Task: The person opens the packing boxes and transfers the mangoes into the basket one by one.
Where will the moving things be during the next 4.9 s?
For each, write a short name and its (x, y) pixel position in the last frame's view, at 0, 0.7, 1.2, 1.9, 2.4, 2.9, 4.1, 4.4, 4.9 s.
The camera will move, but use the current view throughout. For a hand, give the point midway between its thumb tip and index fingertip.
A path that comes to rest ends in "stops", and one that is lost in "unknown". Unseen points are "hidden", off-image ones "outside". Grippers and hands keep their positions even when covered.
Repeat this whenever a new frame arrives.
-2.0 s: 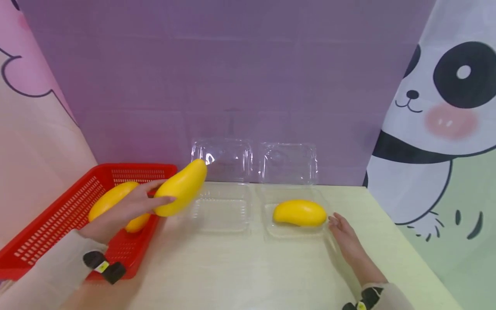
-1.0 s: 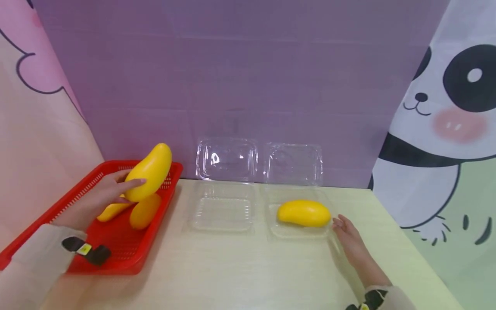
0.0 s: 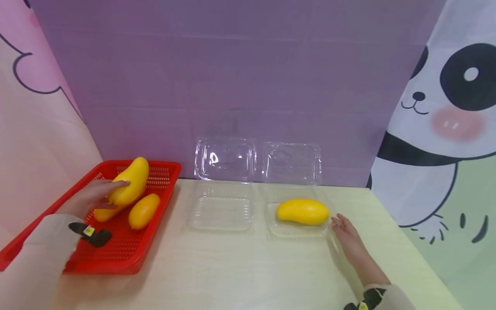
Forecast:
large curved yellow mango: (131, 183) (136, 189) (136, 193) (136, 194) stops

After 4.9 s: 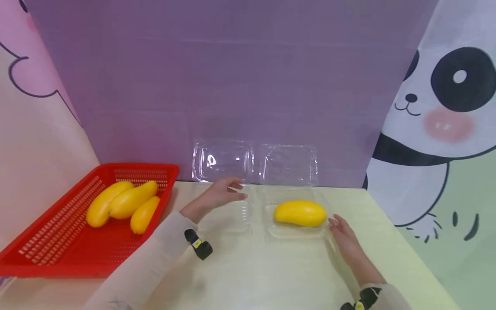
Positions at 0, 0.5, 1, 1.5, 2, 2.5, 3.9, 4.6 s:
oblong yellow mango: (300, 214) (300, 214) (300, 214) (300, 214) (300, 214) (300, 213) (294, 191) (261, 181)
left hand: (247, 189) (266, 192) (277, 194) (287, 198) (292, 201) (297, 206) (287, 193) (255, 184)

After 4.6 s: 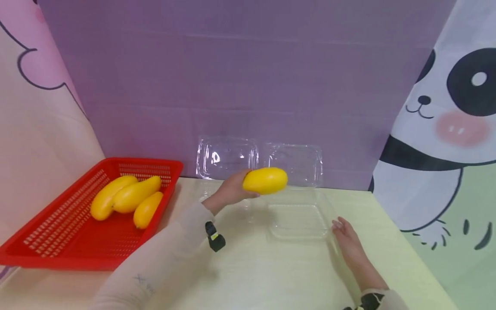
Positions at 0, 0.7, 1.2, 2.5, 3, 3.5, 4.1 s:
oblong yellow mango: (265, 181) (224, 172) (199, 169) (151, 172) (150, 174) (153, 178) hidden
left hand: (259, 184) (219, 176) (193, 174) (148, 178) (148, 181) (153, 184) unknown

